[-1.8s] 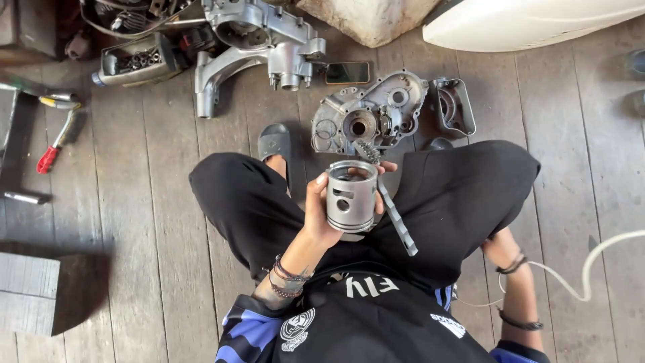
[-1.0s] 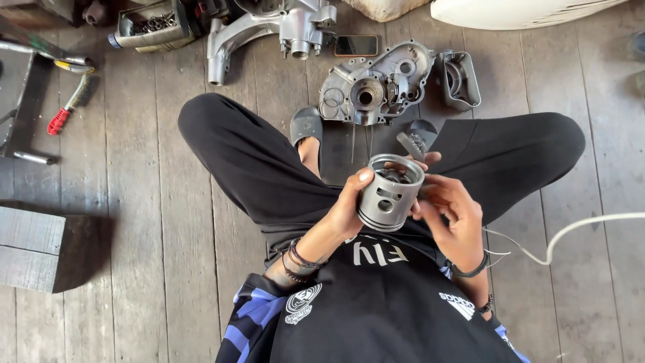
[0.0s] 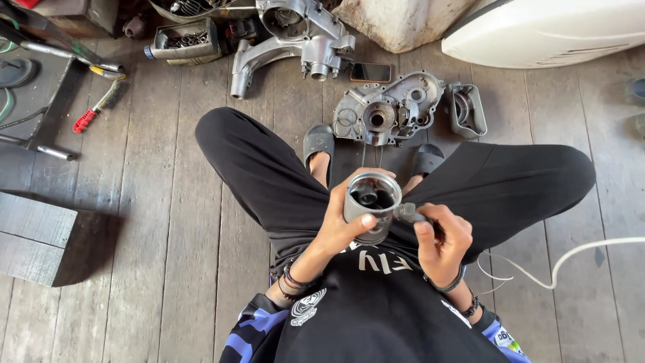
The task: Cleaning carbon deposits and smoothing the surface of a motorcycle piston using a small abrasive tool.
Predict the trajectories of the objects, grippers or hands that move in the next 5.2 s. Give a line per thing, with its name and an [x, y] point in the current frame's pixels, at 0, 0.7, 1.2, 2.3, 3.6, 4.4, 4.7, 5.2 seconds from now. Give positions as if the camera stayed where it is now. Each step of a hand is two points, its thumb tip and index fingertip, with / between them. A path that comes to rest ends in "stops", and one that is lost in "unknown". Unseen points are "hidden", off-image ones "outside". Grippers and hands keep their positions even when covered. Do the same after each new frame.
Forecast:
silver metal piston: [372, 205] [337, 207] [336, 212] [345, 218] [358, 216] stops
small dark-handled wire brush: [415, 217] [386, 215] [399, 212] [394, 223] [399, 224] [405, 220] [404, 222] [413, 212]
left hand: [375, 218]/[386, 170] [346, 224]/[348, 174] [344, 235]/[347, 178] [356, 245]/[360, 187] [372, 239]/[373, 186] stops
right hand: [414, 222]/[412, 220] [390, 222]/[391, 219] [394, 223]/[389, 223] [394, 231]/[385, 232] [396, 237]/[397, 222] [387, 258]/[395, 227] [383, 260]/[391, 229] [388, 250]/[398, 221]

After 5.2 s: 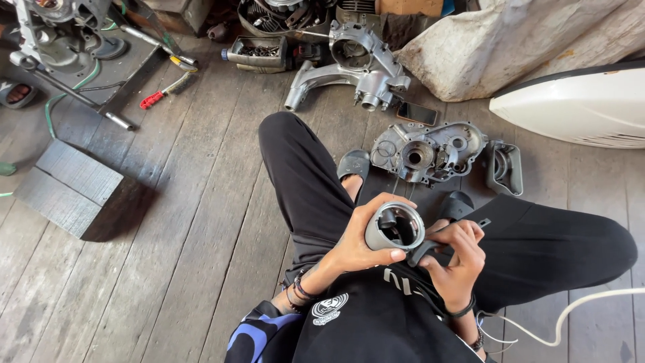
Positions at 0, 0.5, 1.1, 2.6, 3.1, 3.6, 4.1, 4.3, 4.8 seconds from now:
silver metal piston: [394, 228] [394, 231] [399, 234] [399, 234] [403, 238] stops
small dark-handled wire brush: [445, 240] [434, 250] [445, 249] [445, 247] [456, 248] [456, 248] [453, 250] [460, 240] [454, 249]
left hand: [406, 253]/[412, 208] [406, 255]/[411, 210] [410, 259]/[418, 214] [413, 260]/[416, 214] [414, 263]/[420, 218] stops
right hand: [416, 269]/[427, 247] [409, 281]/[420, 255] [417, 279]/[429, 256] [420, 277]/[428, 252] [432, 275]/[436, 252] [434, 271]/[439, 251] [434, 276]/[436, 254] [439, 265]/[441, 246] [432, 277]/[435, 253]

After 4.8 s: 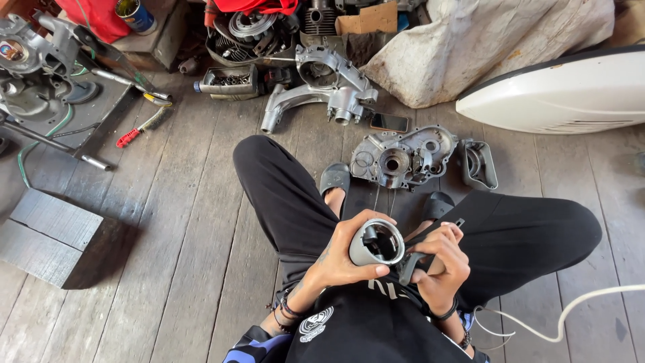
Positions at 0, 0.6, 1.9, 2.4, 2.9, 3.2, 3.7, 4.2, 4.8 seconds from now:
silver metal piston: [377, 245] [376, 246] [366, 228] [370, 241] [370, 239] [373, 243] stops
small dark-handled wire brush: [428, 247] [431, 242] [414, 244] [421, 238] [422, 240] [424, 242] [428, 238] [419, 246] [419, 244]
left hand: [390, 268]/[392, 224] [391, 270]/[394, 226] [351, 230]/[368, 195] [379, 252]/[385, 217] [378, 250]/[388, 218] [379, 253]/[390, 222] [379, 256]/[390, 225] [380, 255]/[390, 223] [374, 258]/[386, 223]
right hand: [410, 277]/[414, 254] [419, 269]/[417, 250] [440, 256]/[408, 230] [412, 261]/[416, 234] [405, 274]/[416, 240] [407, 275]/[417, 242] [411, 268]/[421, 240] [404, 279]/[416, 249] [401, 278]/[412, 247]

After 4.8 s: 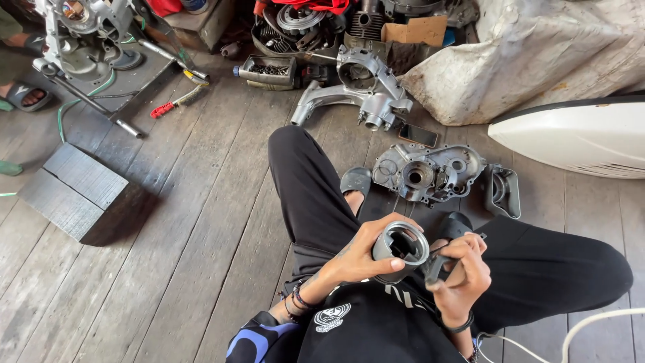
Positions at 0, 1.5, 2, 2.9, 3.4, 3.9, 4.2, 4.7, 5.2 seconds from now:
small dark-handled wire brush: [448, 257] [444, 265] [444, 263] [438, 265] [435, 268] [439, 260] [438, 265] [438, 262] [434, 269]
left hand: [406, 263]/[419, 231] [405, 280]/[418, 239] [406, 278]/[416, 236] [403, 271]/[416, 233] [404, 274]/[417, 235] stops
right hand: [427, 287]/[439, 259] [428, 298]/[440, 270] [426, 295]/[437, 267] [421, 298]/[430, 268] [420, 298]/[429, 270] [424, 288]/[435, 264] [423, 292]/[434, 266] stops

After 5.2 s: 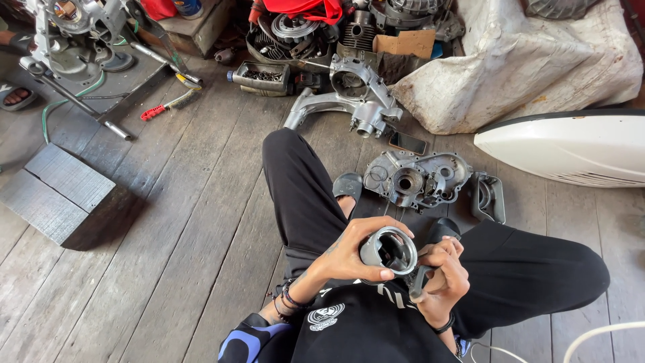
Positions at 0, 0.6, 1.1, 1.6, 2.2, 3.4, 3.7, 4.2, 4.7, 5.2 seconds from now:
silver metal piston: [389, 252] [389, 257] [390, 255] [389, 253] [389, 250] [387, 255] [390, 258] [389, 253] [393, 244] [386, 234]
small dark-handled wire brush: [425, 270] [431, 267] [425, 273] [426, 258] [419, 272] [412, 275] [418, 276] [413, 276] [426, 262] [414, 254]
left hand: [395, 275]/[409, 238] [397, 280]/[411, 242] [400, 276]/[412, 240] [399, 277]/[409, 237] [399, 275]/[409, 234] [395, 277]/[409, 240] [395, 278]/[413, 244] [395, 273]/[409, 237] [403, 271]/[403, 221] [390, 254]/[394, 209]
right hand: [416, 296]/[422, 270] [422, 294]/[429, 271] [418, 298]/[428, 272] [418, 285]/[425, 262] [414, 288]/[422, 270] [404, 298]/[417, 274] [409, 300]/[419, 276] [405, 299]/[416, 276] [425, 267]/[418, 273] [416, 259]/[413, 269]

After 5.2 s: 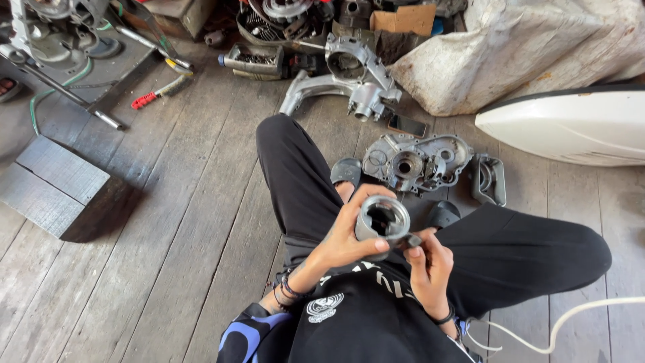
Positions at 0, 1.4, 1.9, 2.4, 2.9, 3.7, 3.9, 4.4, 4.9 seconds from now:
silver metal piston: [382, 223] [373, 214] [375, 215] [370, 204] [368, 203] [386, 211] [376, 197] [372, 200] [376, 208]
small dark-handled wire brush: [412, 241] [396, 248] [393, 253] [460, 231] [420, 227] [440, 213] [432, 221] [429, 224] [435, 218]
left hand: [386, 243]/[390, 196] [374, 211]/[383, 189] [379, 212]/[386, 191] [358, 205]/[376, 171] [346, 191]/[385, 173] [378, 211]/[389, 173] [368, 196]/[375, 164] [372, 200]/[372, 167] [370, 200]/[384, 173]
right hand: [413, 246]/[411, 256] [393, 251]/[399, 250] [390, 254]/[396, 253] [453, 238]/[460, 234] [427, 229]/[425, 219] [406, 232]/[428, 219] [392, 234]/[417, 225] [391, 238]/[414, 227] [397, 236]/[419, 223]

